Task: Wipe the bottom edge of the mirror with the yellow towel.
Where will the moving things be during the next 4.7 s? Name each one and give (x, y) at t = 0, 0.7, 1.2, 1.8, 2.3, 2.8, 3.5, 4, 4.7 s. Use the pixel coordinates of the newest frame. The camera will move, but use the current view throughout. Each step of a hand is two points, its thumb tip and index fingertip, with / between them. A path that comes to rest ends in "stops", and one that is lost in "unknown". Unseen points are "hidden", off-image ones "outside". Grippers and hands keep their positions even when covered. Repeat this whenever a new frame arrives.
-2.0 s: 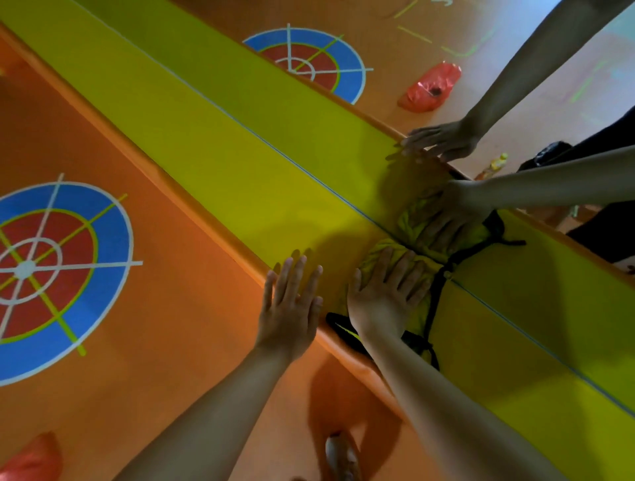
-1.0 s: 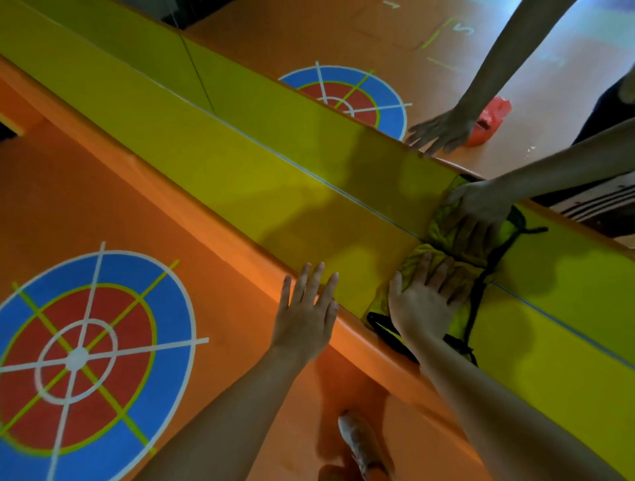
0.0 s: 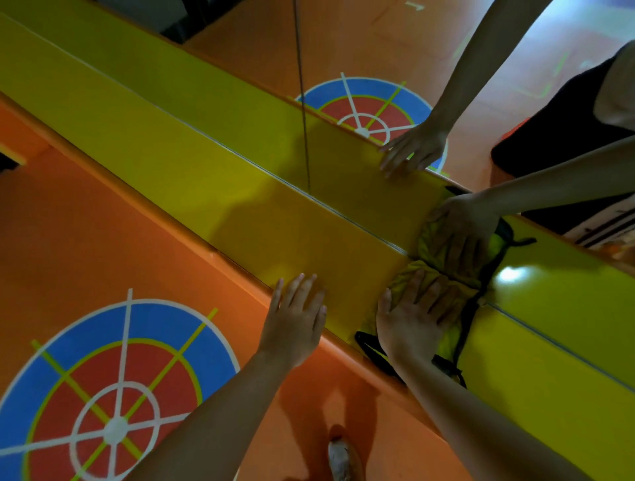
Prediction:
yellow towel with black trim: (420, 322) (268, 222) (177, 165) (91, 109) (37, 73) (3, 49) outside outside outside
left hand: (321, 305)/(319, 291) (183, 217)/(195, 208) (93, 164)/(108, 159) (3, 99)/(22, 97) outside outside outside outside outside
right hand: (390, 292)/(424, 277) (241, 197)/(275, 184) (157, 143)/(189, 133) (74, 90)/(106, 83) (24, 51)/(52, 46) outside/(18, 26) outside outside outside

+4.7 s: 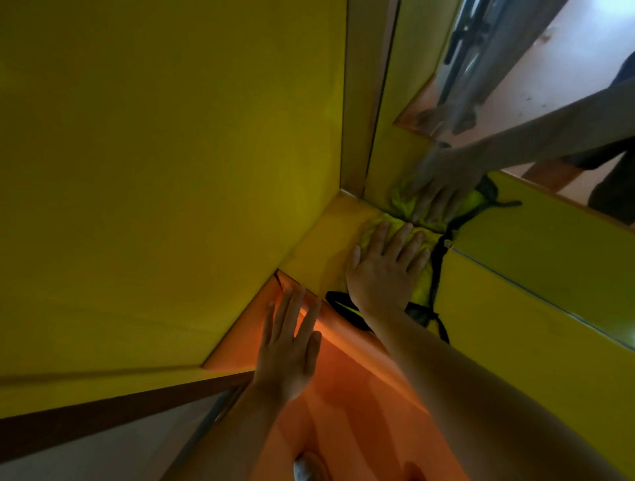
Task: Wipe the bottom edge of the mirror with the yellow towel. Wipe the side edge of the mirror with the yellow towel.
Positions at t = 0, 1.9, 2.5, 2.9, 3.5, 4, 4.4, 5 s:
yellow towel with black trim: (392, 276) (383, 359) hidden hidden hidden (496, 240) (519, 249) hidden
left hand: (313, 331)/(312, 300) (356, 252)/(359, 270) unknown
right hand: (357, 249)/(386, 225) (408, 326)/(395, 241) unknown

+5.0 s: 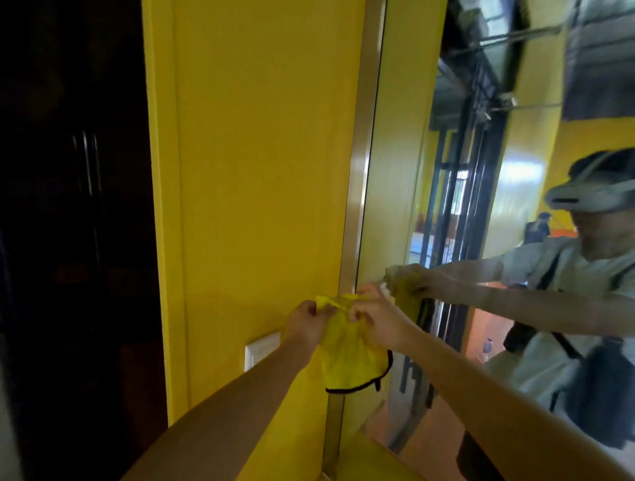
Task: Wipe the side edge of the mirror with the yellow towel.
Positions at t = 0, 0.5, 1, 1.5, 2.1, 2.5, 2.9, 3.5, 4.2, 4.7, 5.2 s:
yellow towel with black trim: (352, 345) (368, 146) (380, 38) (386, 18) (377, 66) (364, 190) (357, 279) (344, 410) outside outside outside
left hand: (335, 299)/(324, 311) (342, 162)/(334, 130) (379, 77)/(373, 46) (376, 84)/(370, 72) (352, 121)/(348, 86) (327, 229)/(328, 199) (334, 342)/(332, 320) outside outside outside outside
right hand: (364, 320)/(349, 313) (374, 137)/(364, 113) (376, 17)/outside (365, 1)/outside (359, 47)/(366, 12) (349, 177)/(353, 148) (344, 269)/(346, 245) (334, 426)/(332, 396) outside/(321, 470) outside outside

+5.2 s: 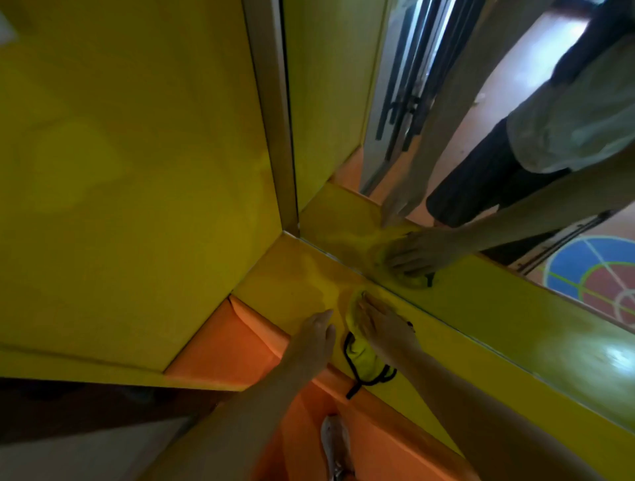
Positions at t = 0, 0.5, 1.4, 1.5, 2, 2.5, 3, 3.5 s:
yellow towel with black trim: (369, 342) (372, 351) (380, 338) (384, 338) (384, 335) (371, 329) (380, 336) (380, 338)
left hand: (334, 325)/(331, 312) (361, 335)/(361, 316) (356, 283)/(363, 263) (356, 302)/(359, 284) (347, 327)/(355, 311) (333, 319)/(334, 300) (353, 333)/(355, 310) (362, 350)/(365, 324)
right hand: (361, 315)/(363, 298) (366, 311)/(370, 294) (423, 336)/(444, 318) (409, 346)/(430, 327) (407, 376)/(422, 357) (387, 359)/(399, 357) (414, 354)/(437, 336) (388, 355)/(398, 328)

